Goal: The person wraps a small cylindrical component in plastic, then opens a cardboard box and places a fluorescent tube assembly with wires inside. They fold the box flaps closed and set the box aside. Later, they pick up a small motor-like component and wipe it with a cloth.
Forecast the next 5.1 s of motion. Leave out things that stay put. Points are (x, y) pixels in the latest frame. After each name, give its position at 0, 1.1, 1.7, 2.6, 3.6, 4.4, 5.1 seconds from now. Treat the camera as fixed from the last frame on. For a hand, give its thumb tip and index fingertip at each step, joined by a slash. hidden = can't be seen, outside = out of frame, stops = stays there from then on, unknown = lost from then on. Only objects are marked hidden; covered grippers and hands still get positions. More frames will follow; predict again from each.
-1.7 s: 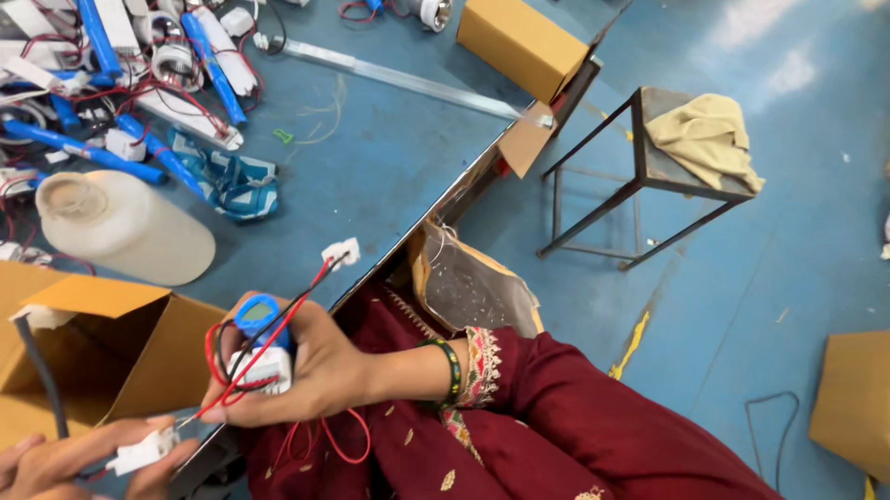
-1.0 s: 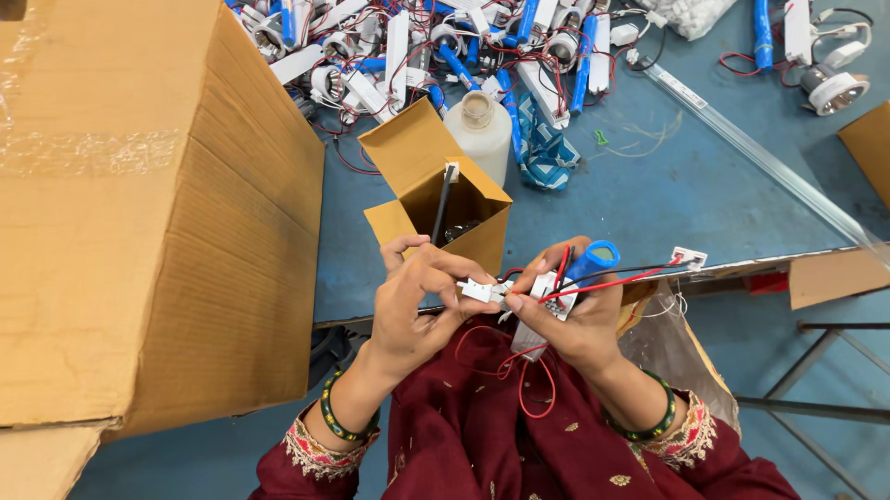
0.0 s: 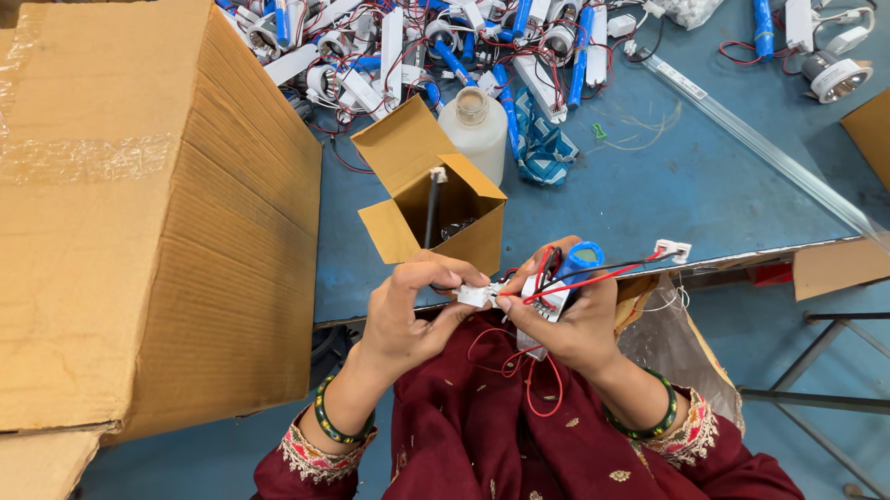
left hand: (480, 301)/(447, 276) (481, 304)/(451, 299) (481, 300)/(452, 302) (478, 298)/(475, 274) (492, 307)/(487, 287) (501, 307)/(496, 295) (499, 299)/(494, 287)

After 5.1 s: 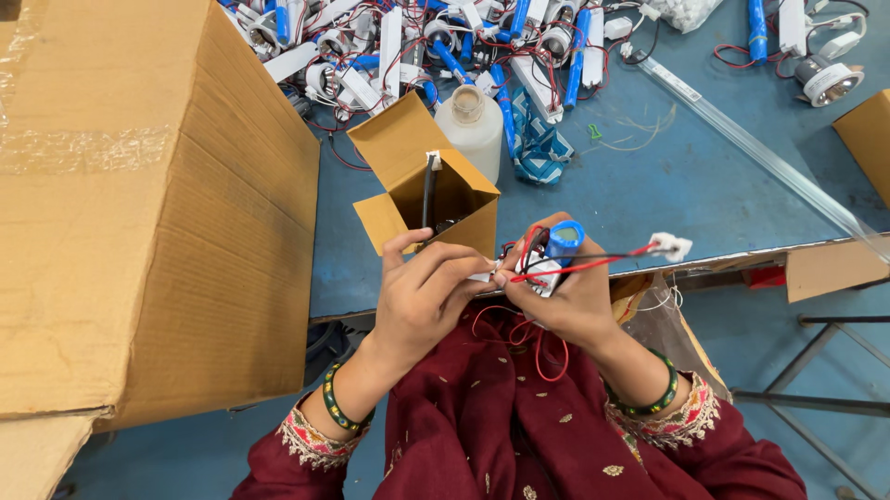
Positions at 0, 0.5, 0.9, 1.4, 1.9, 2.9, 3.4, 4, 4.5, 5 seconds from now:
blue battery and white driver assembly with wires: (547, 268) (544, 263) (542, 266) (534, 272) (534, 271) (337, 147) (287, 139) (428, 152) (429, 168) (432, 195)
small brown cardboard box: (437, 203) (437, 203) (437, 203) (437, 203) (437, 203) (386, 219) (374, 245) (379, 251) (379, 251) (351, 265)
left hand: (487, 279)/(482, 266) (460, 272)/(469, 249) (465, 280)/(471, 253) (462, 280)/(453, 264) (474, 282)/(459, 253) (420, 291)/(406, 217) (414, 280)/(412, 233) (354, 243)/(354, 222) (325, 206)/(351, 195) (352, 232)/(366, 184)
right hand: (502, 277)/(526, 243) (508, 271)/(529, 244) (507, 276)/(529, 241) (496, 282)/(518, 248) (497, 280)/(523, 250) (287, 165)/(302, 93) (250, 133)/(278, 69) (393, 142)/(420, 102) (397, 170)/(422, 135) (407, 203)/(428, 156)

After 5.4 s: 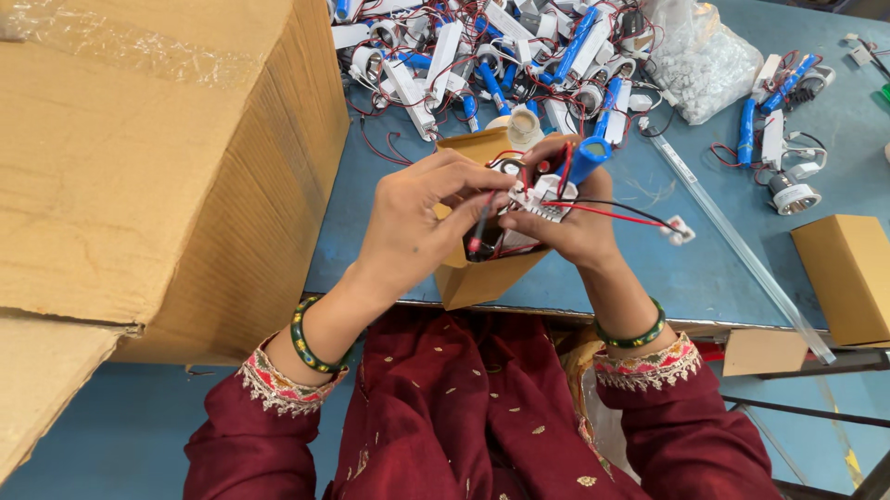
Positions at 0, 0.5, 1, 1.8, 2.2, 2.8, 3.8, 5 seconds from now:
blue battery and white driver assembly with wires: (547, 197) (576, 208) (553, 193) (536, 212) (540, 213) (540, 201) (551, 93) (572, 78)
small brown cardboard box: (480, 250) (480, 250) (482, 246) (505, 230) (515, 222) (526, 213) (545, 74) (562, 64)
left hand: (488, 199)/(506, 177) (525, 302)/(527, 145) (528, 274)/(507, 169) (521, 264)/(514, 173) (542, 240)/(530, 153) (543, 216)/(528, 179) (530, 85)/(543, 66) (569, 35)/(569, 29)
right hand: (507, 221)/(537, 168) (549, 211)/(582, 178) (529, 193)/(554, 164) (508, 242)/(525, 191) (557, 206)/(551, 167) (557, 215)/(564, 191) (577, 143)/(577, 112) (600, 126)/(602, 110)

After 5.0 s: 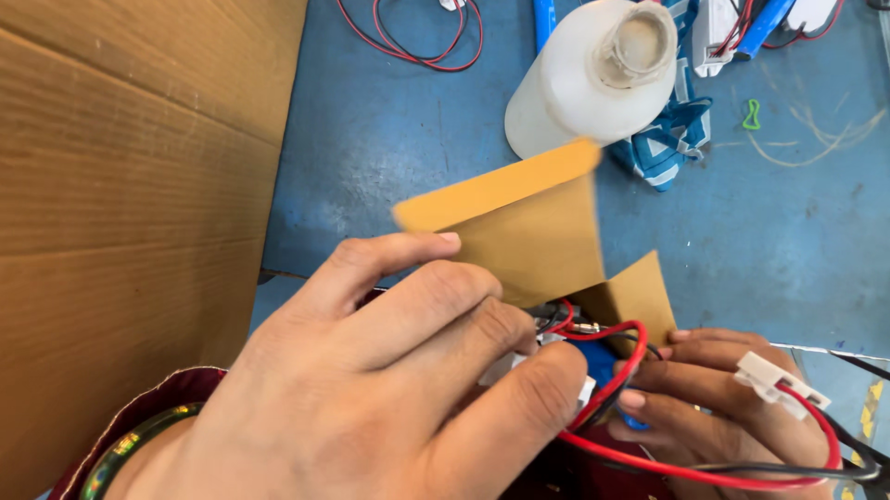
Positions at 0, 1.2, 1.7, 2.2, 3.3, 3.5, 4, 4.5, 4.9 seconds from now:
blue battery and white driver assembly with wires: (563, 364) (487, 408) (452, 404) (471, 471) outside outside outside outside outside
small brown cardboard box: (549, 312) (466, 358) (447, 351) (448, 415) (533, 456) (550, 454) (566, 439) (576, 410) (581, 408)
left hand: (539, 404)/(551, 364) (414, 453)/(399, 419) (415, 472)/(402, 433) outside outside outside outside outside outside
right hand: (617, 421)/(634, 394) (680, 492)/outside (537, 376)/(527, 361) (543, 453)/(524, 433) outside outside outside outside outside

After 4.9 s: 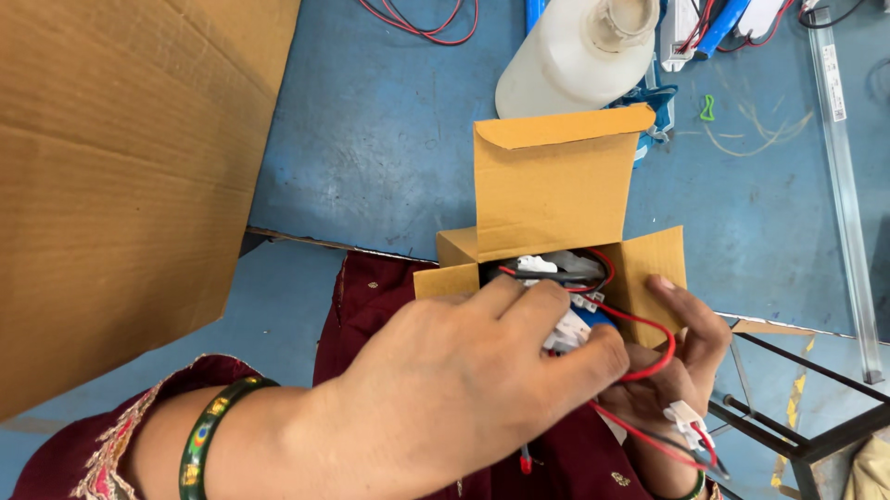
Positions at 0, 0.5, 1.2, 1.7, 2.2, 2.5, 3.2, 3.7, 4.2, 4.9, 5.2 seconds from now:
blue battery and white driver assembly with wires: (570, 319) (586, 305) (592, 352) (590, 363) (573, 397) (550, 418) (625, 406) (559, 361) (527, 388) (507, 395) (502, 389)
small brown cardboard box: (563, 275) (554, 274) (540, 297) (546, 303) (541, 311) (536, 329) (612, 372) (554, 337) (520, 373) (505, 382) (499, 380)
left hand: (566, 371)/(589, 344) (578, 379)/(606, 302) (551, 396)/(563, 357) (541, 381)/(560, 344) (543, 444)/(580, 413) (513, 458)/(528, 432) (612, 440)/(618, 374) (509, 429)/(495, 325) (477, 458)/(461, 363) (451, 466)/(445, 393) (454, 466)/(446, 394)
right hand: (576, 352)/(609, 342) (582, 347)/(616, 342) (568, 360)/(591, 368) (574, 370)/(596, 378) (566, 379)/(589, 388) (562, 391)/(585, 408) (613, 453)/(658, 421) (585, 389)/(608, 364) (540, 422)/(557, 371) (538, 418)/(517, 392) (526, 404)/(534, 384)

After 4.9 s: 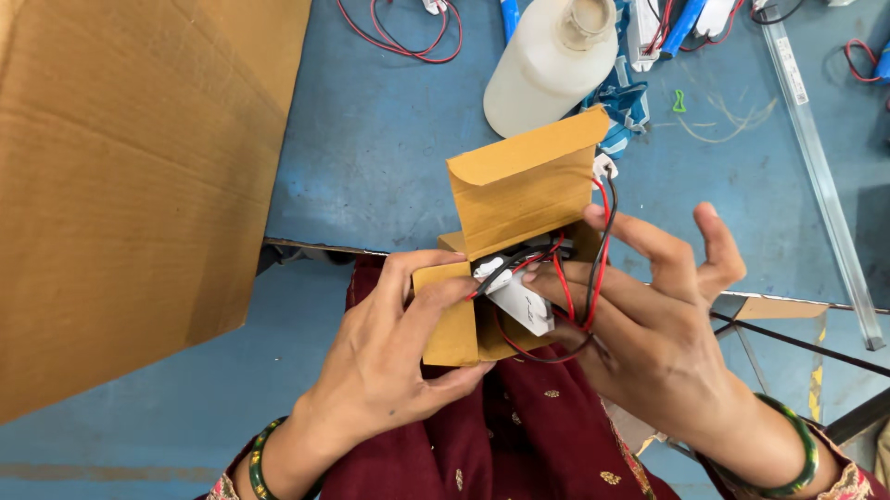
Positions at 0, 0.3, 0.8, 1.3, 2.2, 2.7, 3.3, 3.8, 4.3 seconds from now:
blue battery and white driver assembly with wires: (526, 292) (521, 288) (521, 298) (514, 280) (566, 320) (562, 322) (530, 331) (537, 317) (528, 310)
small brown cardboard box: (523, 275) (518, 274) (525, 286) (525, 273) (546, 307) (562, 317) (536, 315) (528, 310) (529, 304)
left hand: (481, 365)/(472, 280) (483, 364)/(472, 282) (498, 372)/(462, 273) (507, 358)/(475, 269) (522, 370)/(546, 300) (560, 392)/(553, 283) (489, 370)/(500, 366) (489, 325)/(514, 304) (500, 291)/(510, 257)
right hand: (556, 315)/(535, 280) (544, 301)/(549, 276) (566, 338)/(578, 309) (515, 384)/(526, 301) (625, 167)/(609, 102) (690, 234)/(715, 172) (567, 299)/(549, 285) (560, 287)/(558, 262) (555, 328)/(555, 273)

